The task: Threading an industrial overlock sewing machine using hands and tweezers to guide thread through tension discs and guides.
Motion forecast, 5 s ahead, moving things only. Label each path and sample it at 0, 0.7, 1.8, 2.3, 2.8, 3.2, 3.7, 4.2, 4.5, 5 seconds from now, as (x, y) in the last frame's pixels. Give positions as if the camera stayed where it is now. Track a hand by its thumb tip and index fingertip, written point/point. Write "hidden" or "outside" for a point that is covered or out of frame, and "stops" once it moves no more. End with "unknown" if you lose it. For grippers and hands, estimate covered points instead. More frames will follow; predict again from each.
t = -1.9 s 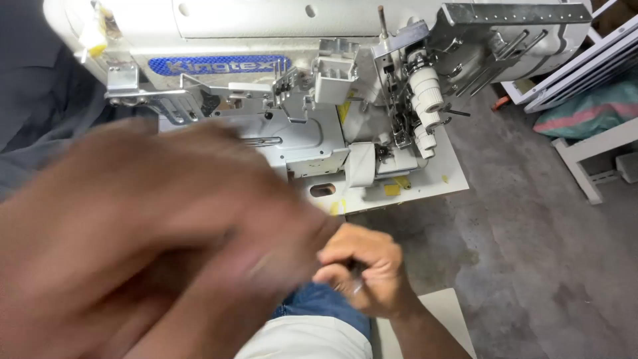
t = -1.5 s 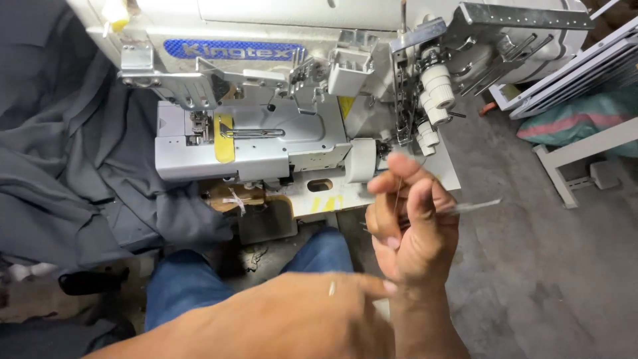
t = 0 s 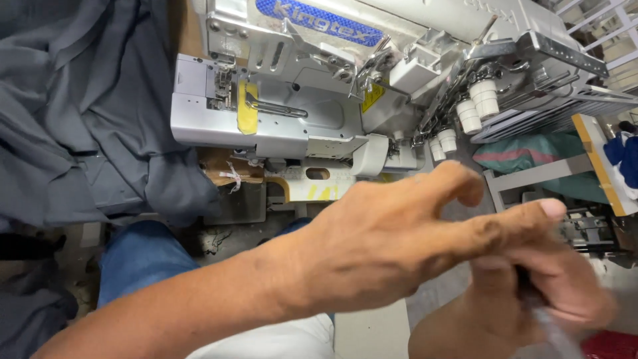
metal tweezers: (528, 299) (478, 208) (456, 256) (418, 250) (379, 238) (412, 229) (394, 218) (390, 217) (396, 214) (496, 156)
thin white thread: hidden (413, 195) (395, 177) (401, 172) (422, 191) (400, 157) (390, 176) (389, 177) (396, 176) hidden
left hand: (447, 227)/(520, 208) (402, 202)/(408, 192) (391, 177)/(390, 186) (398, 181)/(394, 190) (416, 210)/(407, 213) (389, 161)/(397, 176) (379, 173)/(386, 176) (382, 181)/(387, 180) (381, 178)/(392, 179) (319, 210)/(328, 215)
right hand: (502, 231)/(519, 251) (443, 184)/(448, 184) (507, 277)/(440, 225) (415, 263)/(415, 238) (372, 242)/(373, 232) (407, 242)/(403, 218) (393, 221)/(397, 212) (389, 220)/(391, 212) (396, 216)/(390, 217) (499, 162)/(486, 160)

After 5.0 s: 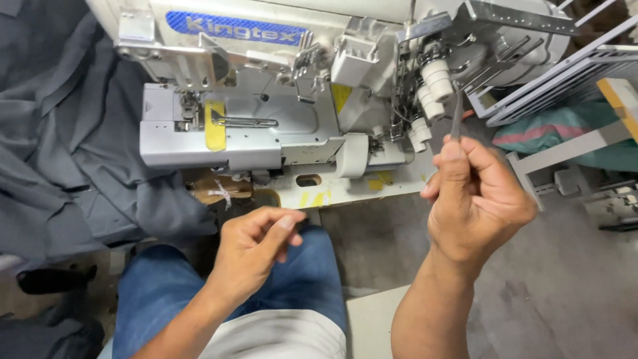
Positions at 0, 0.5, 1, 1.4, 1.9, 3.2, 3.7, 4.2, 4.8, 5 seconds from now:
metal tweezers: (455, 138) (461, 111) (463, 102) (457, 102) (453, 115) (422, 114) (422, 111) (422, 113) stops
left hand: (291, 217)/(304, 221) (250, 238)/(264, 237) (235, 244)/(248, 244) (223, 249)/(236, 249) (232, 241)/(240, 234) (378, 131)/(387, 114) (335, 171)/(344, 160) (300, 205)/(308, 195) (295, 210)/(303, 201) (292, 213)/(301, 203)
right hand: (456, 144)/(447, 144) (464, 112)/(466, 111) (466, 102)/(464, 103) (459, 102)/(453, 107) (457, 124)/(444, 126) (420, 118)/(417, 118) (419, 114)/(420, 113) (420, 117)/(414, 118) stops

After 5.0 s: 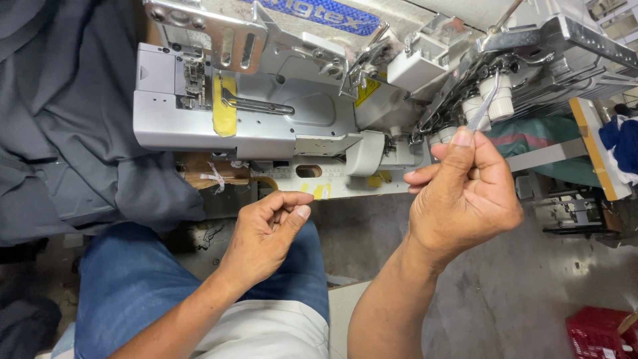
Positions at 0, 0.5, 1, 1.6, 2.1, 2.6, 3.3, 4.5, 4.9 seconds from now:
metal tweezers: (471, 128) (466, 129) (463, 139) (466, 140) (475, 133) (472, 133) (464, 155) (456, 130) (452, 127)
left hand: (305, 211)/(313, 200) (303, 214)/(311, 203) (299, 217)/(307, 209) (283, 220)/(291, 211) (278, 221)/(286, 212) (278, 221)/(285, 212) (266, 228)/(273, 218) (259, 236)/(265, 229) (260, 237)/(265, 230)
right hand: (470, 133)/(461, 129) (464, 134)/(460, 128) (461, 147)/(460, 139) (453, 143)/(473, 145) (466, 133)/(487, 133) (469, 136)/(479, 136) (463, 159)/(464, 155) (461, 135)/(454, 131) (457, 132)/(451, 126)

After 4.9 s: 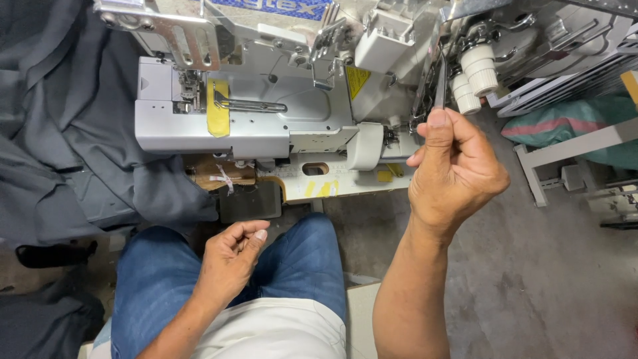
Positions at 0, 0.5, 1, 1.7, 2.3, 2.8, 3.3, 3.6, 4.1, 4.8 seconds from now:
metal tweezers: (439, 108) (434, 110) (429, 112) (428, 131) (422, 112) (426, 113) (417, 111) (414, 115) (417, 111) (427, 112)
left hand: (263, 234)/(269, 227) (261, 237)/(268, 231) (264, 243)/(270, 236) (262, 244)/(268, 238) (241, 256)/(246, 248) (216, 269)/(218, 260) stops
right hand: (443, 112)/(438, 107) (439, 115)/(427, 115) (434, 117)/(417, 123) (431, 137)/(429, 130) (424, 123)/(418, 113) (429, 122)/(415, 118) (425, 119)/(407, 118) (420, 124)/(403, 122) (424, 121)/(408, 115) (430, 120)/(417, 117)

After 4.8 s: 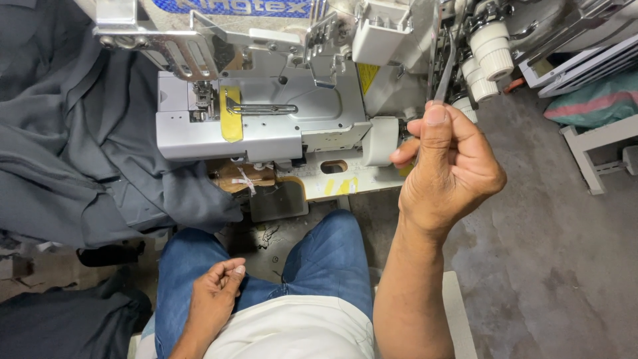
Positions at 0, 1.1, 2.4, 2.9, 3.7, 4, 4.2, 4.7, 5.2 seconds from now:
metal tweezers: (438, 102) (436, 99) (434, 123) (438, 126) (432, 126) (432, 126) (445, 114) (440, 101) (438, 99)
left hand: (242, 269)/(245, 261) (242, 269)/(245, 261) (432, 87)/(433, 68) (422, 77)/(427, 80) (417, 77)/(424, 79) (418, 76)/(425, 78) (412, 94)/(420, 80) (381, 145)/(385, 136) (381, 153)/(384, 144)
right hand: (440, 110)/(428, 107) (439, 107)/(425, 105) (444, 128)/(423, 134) (444, 130)/(428, 128) (438, 131)/(423, 135) (441, 128)/(424, 136) (451, 119)/(432, 120) (444, 107)/(433, 104) (442, 104)/(431, 103)

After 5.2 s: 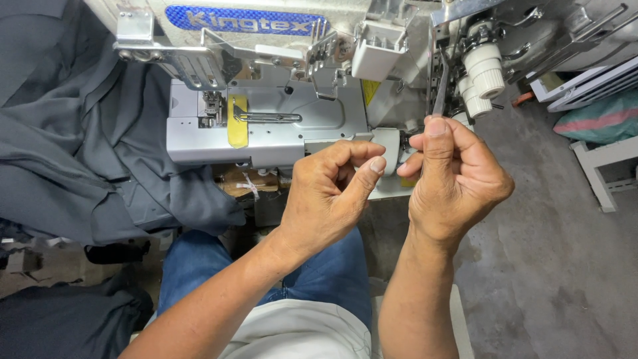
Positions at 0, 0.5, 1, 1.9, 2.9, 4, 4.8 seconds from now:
metal tweezers: (437, 115) (433, 115) (437, 114) (432, 117) (427, 117) (428, 118) (431, 141)
left hand: (380, 165)/(384, 156) (377, 171)/(383, 166) (375, 177)/(380, 170) (369, 184)/(374, 182) (362, 188)/(367, 182) (359, 188)/(362, 183) (424, 97)/(431, 66)
right hand: (439, 120)/(430, 118) (437, 119)/(427, 118) (439, 120)/(427, 120) (434, 125)/(420, 123) (431, 126)/(416, 122) (432, 125)/(421, 123) (435, 147)/(424, 144)

